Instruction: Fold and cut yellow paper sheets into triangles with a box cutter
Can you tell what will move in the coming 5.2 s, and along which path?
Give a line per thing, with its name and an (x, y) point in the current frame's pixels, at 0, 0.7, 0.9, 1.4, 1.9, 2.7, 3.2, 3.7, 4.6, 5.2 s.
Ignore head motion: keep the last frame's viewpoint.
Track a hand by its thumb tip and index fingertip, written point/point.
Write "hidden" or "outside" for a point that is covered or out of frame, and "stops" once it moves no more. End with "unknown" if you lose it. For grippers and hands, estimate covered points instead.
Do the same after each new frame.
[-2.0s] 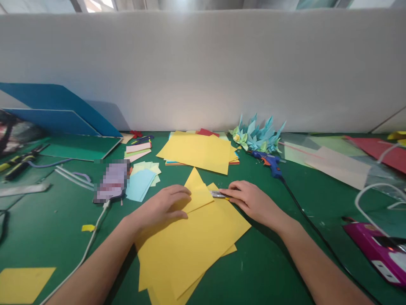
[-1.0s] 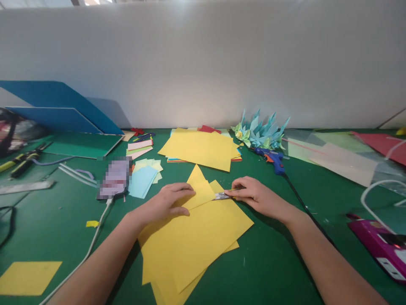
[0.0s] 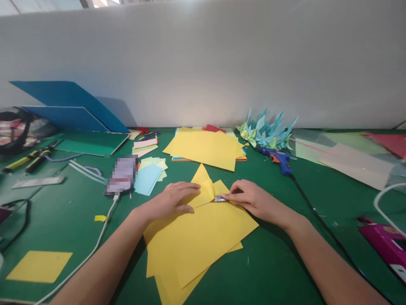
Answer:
yellow and black box cutter: (223, 199) (217, 201) (217, 202) (214, 204) (204, 208) (205, 210) (234, 178) (244, 184) stops
folded yellow paper triangle: (202, 180) (201, 181) (200, 181) (201, 184) (200, 184) (198, 185) (198, 184) (203, 183) (225, 161) (224, 163)
yellow paper strip: (202, 199) (197, 201) (196, 201) (191, 203) (188, 204) (185, 206) (192, 200) (191, 200) (175, 173) (161, 178)
left hand: (196, 210)/(203, 194) (195, 210)/(202, 194) (195, 211)/(202, 194) (191, 196)/(202, 194) (192, 197)/(202, 194) (192, 196)/(203, 194) (192, 204)/(199, 189) (191, 195)/(190, 199) (174, 180)/(178, 177) (185, 189)/(189, 182)
right hand: (231, 199)/(219, 198) (225, 201)/(213, 203) (226, 203)/(213, 203) (223, 204)/(211, 204) (213, 209)/(203, 207) (219, 210)/(204, 207) (238, 181)/(231, 176) (217, 194)/(210, 186) (228, 179)/(234, 155) (233, 175)/(229, 169)

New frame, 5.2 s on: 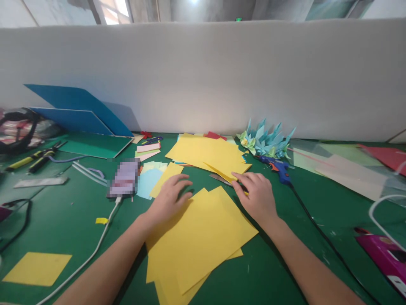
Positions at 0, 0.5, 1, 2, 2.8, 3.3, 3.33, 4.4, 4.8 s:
yellow paper sheet: (206, 236) (206, 235) (207, 209) (206, 225) (210, 236) stops
left hand: (187, 194)/(191, 186) (202, 225)/(203, 196) (191, 190)/(186, 193) (204, 200)/(202, 200) (209, 206)/(212, 206) (212, 212)/(211, 211) stops
right hand: (234, 182)/(230, 175) (219, 205)/(213, 187) (228, 192)/(236, 170) (209, 221)/(202, 219) (215, 216)/(210, 191) (214, 212)/(210, 192) stops

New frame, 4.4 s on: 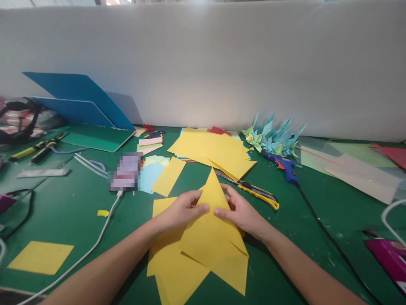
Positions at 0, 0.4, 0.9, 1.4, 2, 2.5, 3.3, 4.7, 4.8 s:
yellow paper sheet: (215, 234) (215, 234) (214, 233) (214, 234) (218, 247) (217, 250) (215, 251) stops
left hand: (213, 207)/(216, 206) (213, 207)/(216, 205) (213, 207)/(216, 206) (209, 207)/(207, 187) (211, 222)/(219, 217) (211, 225)/(222, 219) (212, 222)/(223, 220) (208, 233)/(229, 217) (207, 228)/(226, 211)
right hand: (214, 210)/(213, 189) (214, 210)/(213, 189) (214, 209)/(213, 189) (213, 208)/(212, 188) (218, 195)/(219, 198) (221, 193)/(224, 200) (221, 192)/(228, 202) (226, 188)/(231, 198) (227, 186)/(227, 193)

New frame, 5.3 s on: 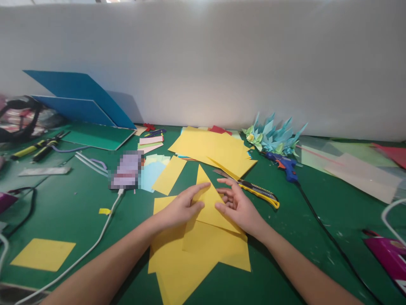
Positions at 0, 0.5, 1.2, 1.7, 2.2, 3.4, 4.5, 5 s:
yellow paper sheet: (213, 220) (210, 225) (208, 228) (207, 228) (208, 228) (208, 228) (209, 225) (208, 224)
left hand: (203, 202)/(210, 184) (199, 202)/(207, 187) (197, 213)/(199, 201) (195, 218)/(201, 192) (196, 220)/(202, 191) (193, 195)/(196, 194) (189, 203)/(197, 192) (188, 202)/(196, 191)
right hand: (216, 205)/(217, 183) (214, 204)/(207, 196) (213, 206)/(204, 198) (214, 205)/(203, 198) (215, 205)/(203, 198) (213, 206)/(200, 202) (205, 184)/(197, 176) (207, 188)/(198, 178)

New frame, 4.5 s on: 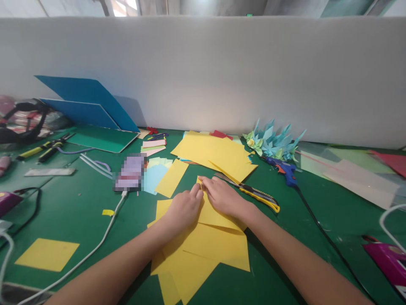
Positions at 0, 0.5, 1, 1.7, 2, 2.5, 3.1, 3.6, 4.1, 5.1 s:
yellow paper sheet: (211, 228) (210, 227) (211, 228) (208, 228) (207, 228) (199, 216) (197, 166) (230, 208) (215, 227) (207, 221)
left hand: (191, 206)/(199, 195) (190, 205)/(198, 194) (190, 205)/(197, 198) (203, 206)/(213, 198) (205, 196)/(206, 198) (192, 187)/(196, 190) (168, 164)/(171, 166) (192, 182)/(196, 186) (198, 199)/(206, 202) (206, 219)/(209, 201)
right hand: (207, 187)/(199, 180) (208, 191)/(200, 182) (214, 197)/(205, 194) (222, 208)/(213, 208) (222, 211)/(209, 209) (223, 214)/(212, 209) (224, 213)/(219, 210) (234, 203)/(236, 185) (230, 224)/(220, 220) (234, 230)/(212, 223)

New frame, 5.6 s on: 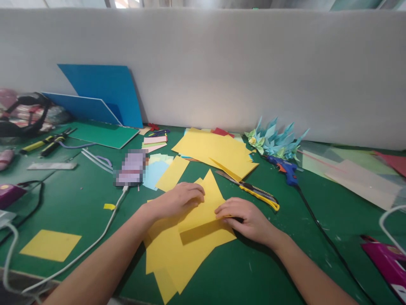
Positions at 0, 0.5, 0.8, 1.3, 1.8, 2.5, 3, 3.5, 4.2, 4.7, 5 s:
yellow paper sheet: (204, 210) (203, 209) (202, 206) (204, 202) (206, 202) (206, 202) (207, 202) (208, 202) (208, 201) (210, 195) (211, 196)
right hand: (222, 218)/(217, 223) (220, 213)/(220, 220) (214, 205)/(227, 213) (212, 198)/(225, 203) (220, 201)/(217, 200) (220, 201)/(216, 203) (227, 207)/(217, 210) (236, 208)/(220, 212) (226, 213)/(214, 215) (205, 223)/(194, 221) (192, 227)/(181, 225)

